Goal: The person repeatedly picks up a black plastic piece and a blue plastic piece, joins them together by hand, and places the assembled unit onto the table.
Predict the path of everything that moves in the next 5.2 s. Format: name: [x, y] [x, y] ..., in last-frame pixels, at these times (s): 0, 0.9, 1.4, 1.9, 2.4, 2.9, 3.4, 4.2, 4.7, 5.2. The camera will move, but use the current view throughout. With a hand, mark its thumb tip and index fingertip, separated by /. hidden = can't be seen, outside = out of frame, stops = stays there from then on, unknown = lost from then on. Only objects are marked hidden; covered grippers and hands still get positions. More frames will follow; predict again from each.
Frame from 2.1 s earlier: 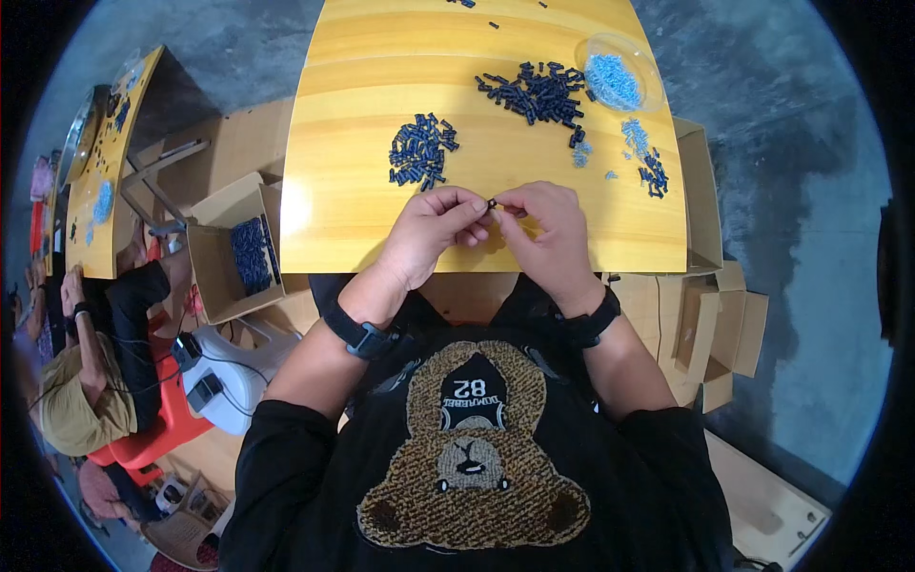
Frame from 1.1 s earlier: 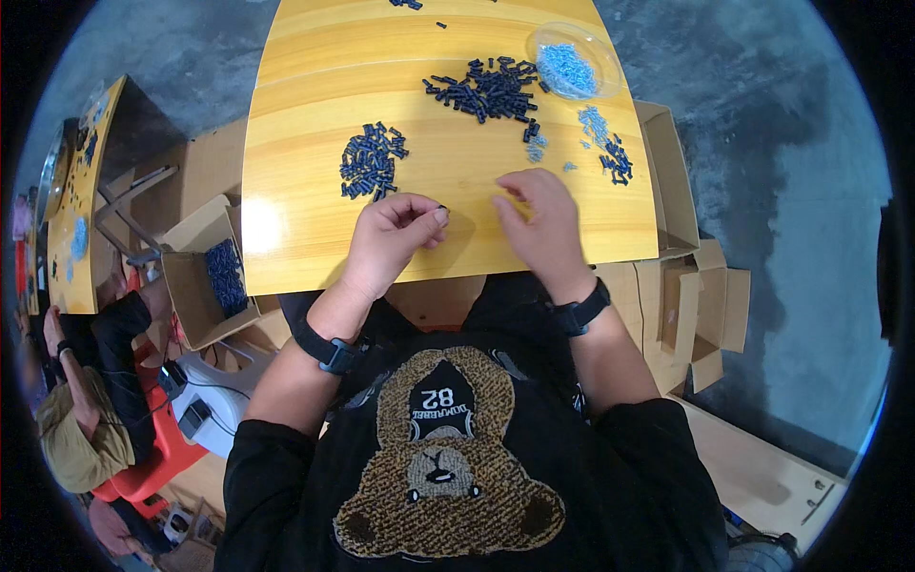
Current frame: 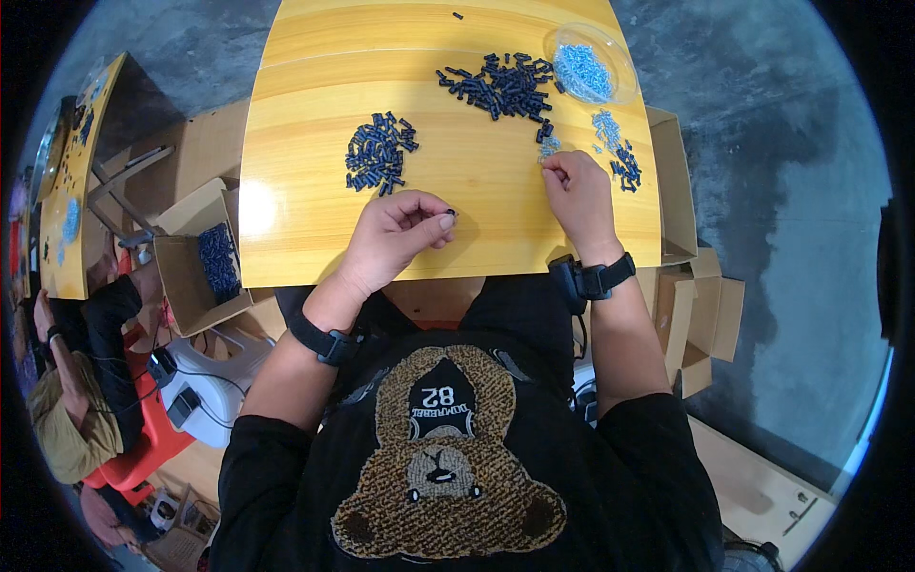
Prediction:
tiny light blue piece: hidden hidden [553, 164] [554, 166] [548, 172] hidden hidden [459, 218] [457, 216] [455, 209]
right hand: [552, 171]/[551, 166] [552, 171]/[550, 169] [563, 169]/[562, 166] [566, 168]/[565, 165] [561, 173]/[561, 172] [554, 176]/[555, 172] [531, 192]/[531, 191] [472, 219]/[470, 214] [470, 222]/[462, 214] [465, 220]/[460, 194]

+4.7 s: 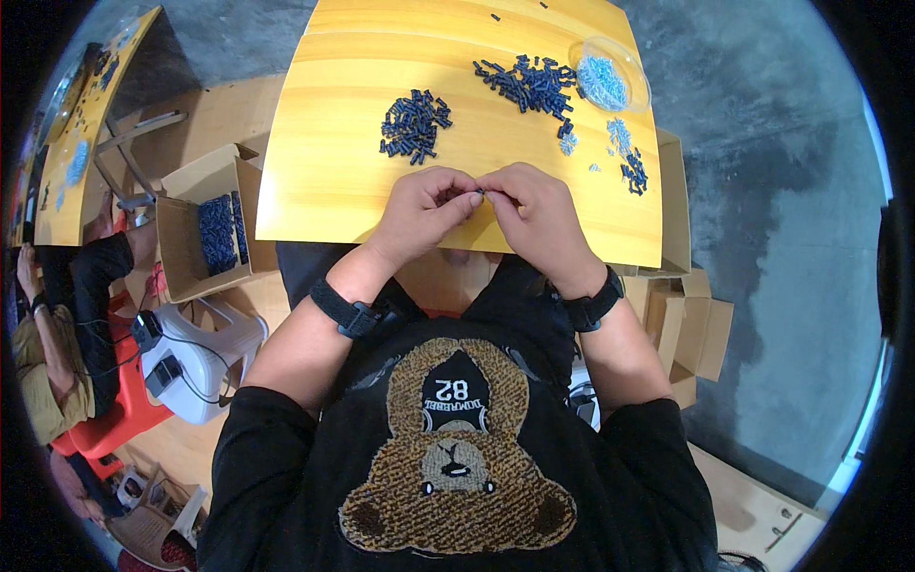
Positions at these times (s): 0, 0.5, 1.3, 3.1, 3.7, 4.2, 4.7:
black plastic piece: [479, 192] [477, 185] [488, 201] [397, 182] [400, 182] [435, 188] [430, 195]
black plastic piece: hidden hidden hidden hidden [441, 158] [439, 211] [440, 211]
left hand: [476, 201]/[477, 194] [474, 193]/[475, 189] [479, 194]/[488, 201] [393, 185]/[401, 185] [397, 186]/[405, 184] [429, 195]/[434, 197] [429, 200]/[428, 195]
right hand: [498, 195]/[490, 188] [491, 195]/[489, 170] [491, 218]/[496, 189] [440, 159]/[443, 158] [451, 158]/[456, 160] [452, 217]/[453, 211] [485, 221]/[486, 210]

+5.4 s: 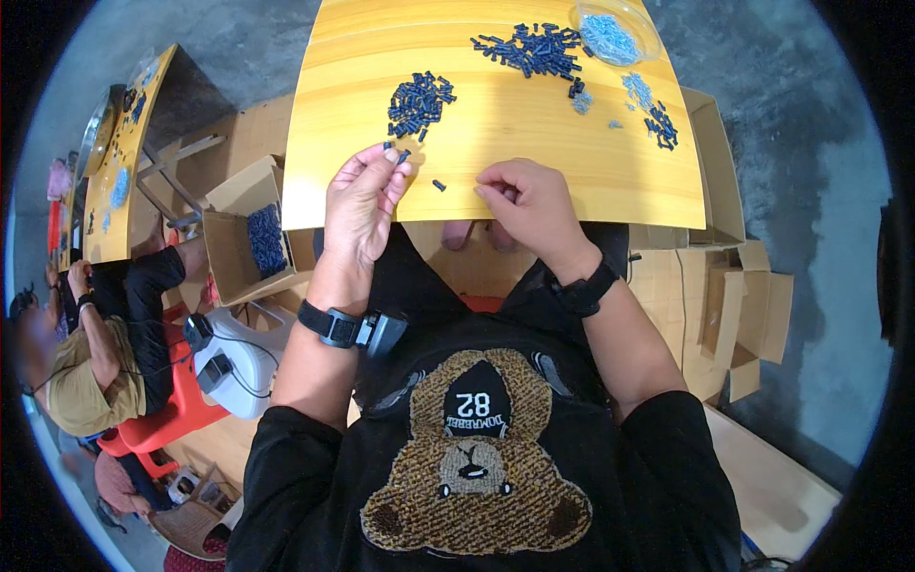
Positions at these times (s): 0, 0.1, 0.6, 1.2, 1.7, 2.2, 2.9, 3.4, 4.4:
black plastic piece: [387, 146] [387, 148] [434, 160] [471, 202] [491, 227] [492, 230] [485, 230] [491, 238] [479, 231]
black plastic piece: [405, 156] [404, 157] [435, 174] [481, 199] [499, 222] [499, 227] [491, 229] hidden hidden
left hand: [387, 152]/[386, 148] [386, 154]/[385, 150] [434, 173]/[432, 160] [465, 213]/[469, 200] [485, 236]/[488, 225] [491, 237]/[490, 232] [485, 240]/[486, 231] [486, 242]/[495, 240] [469, 235]/[480, 235]
right hand: [485, 190]/[487, 185] [472, 189]/[475, 184] [449, 175]/[452, 181] [494, 197]/[490, 192] [513, 225]/[508, 221] [516, 231]/[515, 228] [509, 232]/[507, 227] [510, 237]/[508, 235] [491, 246]/[492, 239]

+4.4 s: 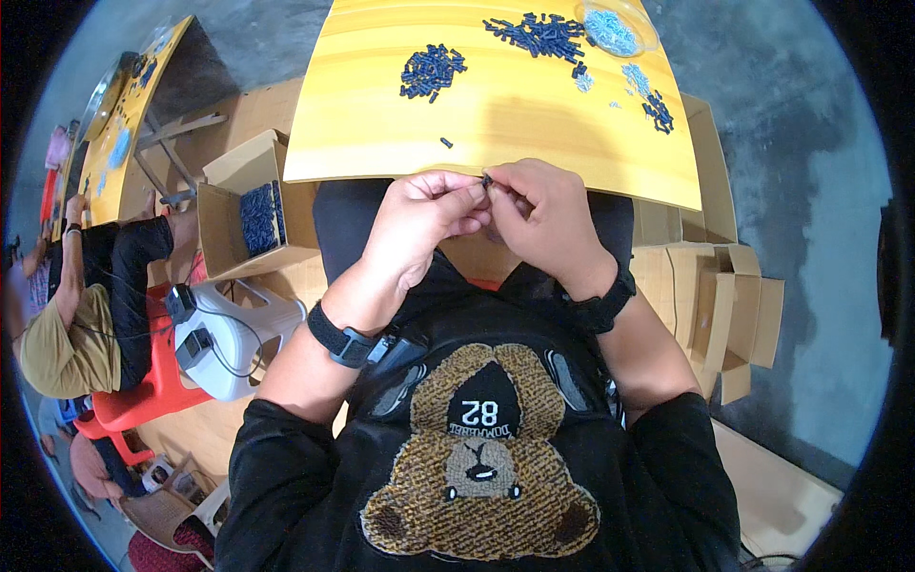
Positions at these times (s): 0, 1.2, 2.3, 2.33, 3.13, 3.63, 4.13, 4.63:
left hand: [476, 187]/[486, 189] [487, 193]/[500, 195] [484, 188]/[495, 187] [486, 185]/[495, 184] [417, 208]/[428, 212] [194, 219]/[202, 211] [389, 95]/[394, 85] [404, 110]/[409, 101]
right hand: [499, 194]/[500, 189] [502, 209]/[514, 197] [498, 202]/[509, 202] [499, 200]/[509, 200] [535, 169]/[546, 173] [535, 159]/[548, 167] [530, 163]/[541, 167] [526, 164]/[537, 170]

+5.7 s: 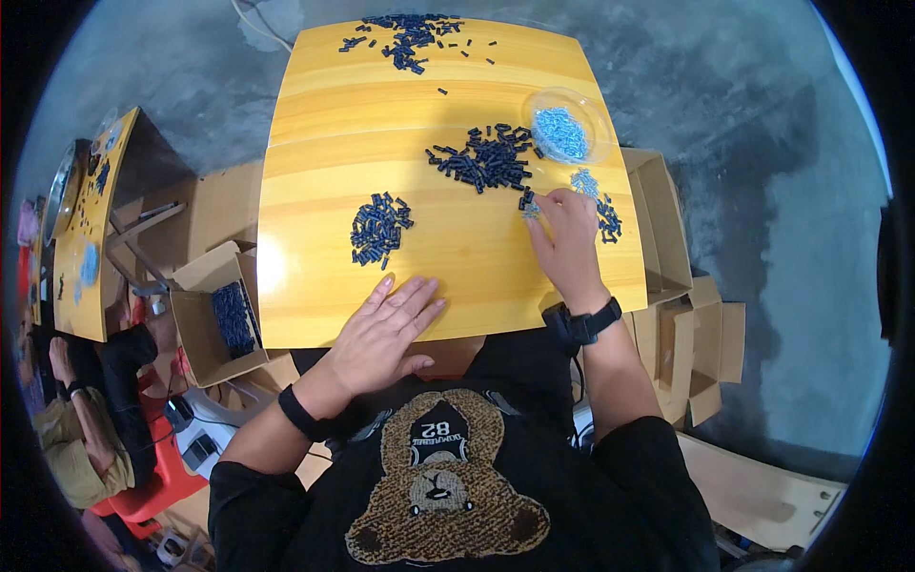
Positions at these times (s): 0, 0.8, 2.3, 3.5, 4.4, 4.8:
black plastic piece: hidden hidden [442, 291] [378, 267] [388, 268] [388, 269]
left hand: [428, 361]/[442, 304] [443, 347]/[450, 282] [437, 297]/[430, 269] [379, 275]/[382, 268] [388, 276]/[387, 268] [390, 278]/[388, 270]
right hand: [538, 222]/[541, 203] [511, 222]/[509, 221] [454, 308]/[446, 284] [553, 234]/[554, 233] [551, 230]/[553, 231] [553, 226]/[554, 228]

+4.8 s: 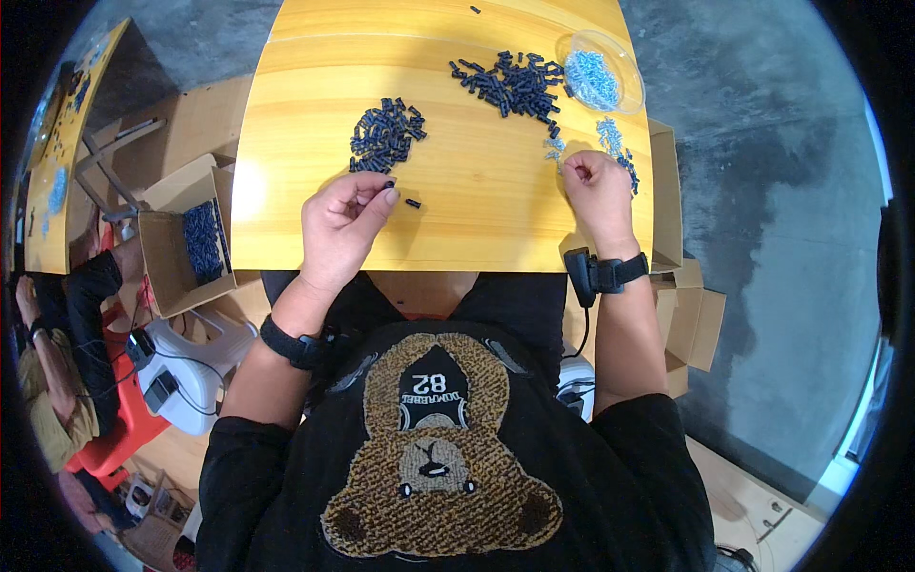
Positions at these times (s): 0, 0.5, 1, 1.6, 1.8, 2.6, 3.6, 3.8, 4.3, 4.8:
black plastic piece: [389, 184] [389, 183] [391, 184] [391, 185] [389, 186] [394, 185] [433, 216] [443, 218] [445, 215] [436, 222]
tiny light blue piece: hidden hidden [566, 172] hidden hidden hidden [447, 204] [448, 216] [447, 211] [436, 218]
left hand: [390, 195]/[389, 185] [388, 195]/[389, 184] [393, 196]/[392, 188] [391, 195]/[389, 185] [392, 196]/[391, 186] [393, 195]/[392, 183] [432, 228]/[433, 213] [443, 230]/[445, 216] [441, 224]/[443, 213] [424, 224]/[431, 220]
right hand: [573, 168]/[573, 171] [562, 166]/[562, 167] [577, 182]/[579, 184] [568, 185]/[568, 185] [545, 186]/[546, 186] [538, 190]/[542, 190] [460, 202]/[457, 201] [458, 212]/[452, 210] [462, 225]/[458, 213] [446, 245]/[449, 220]

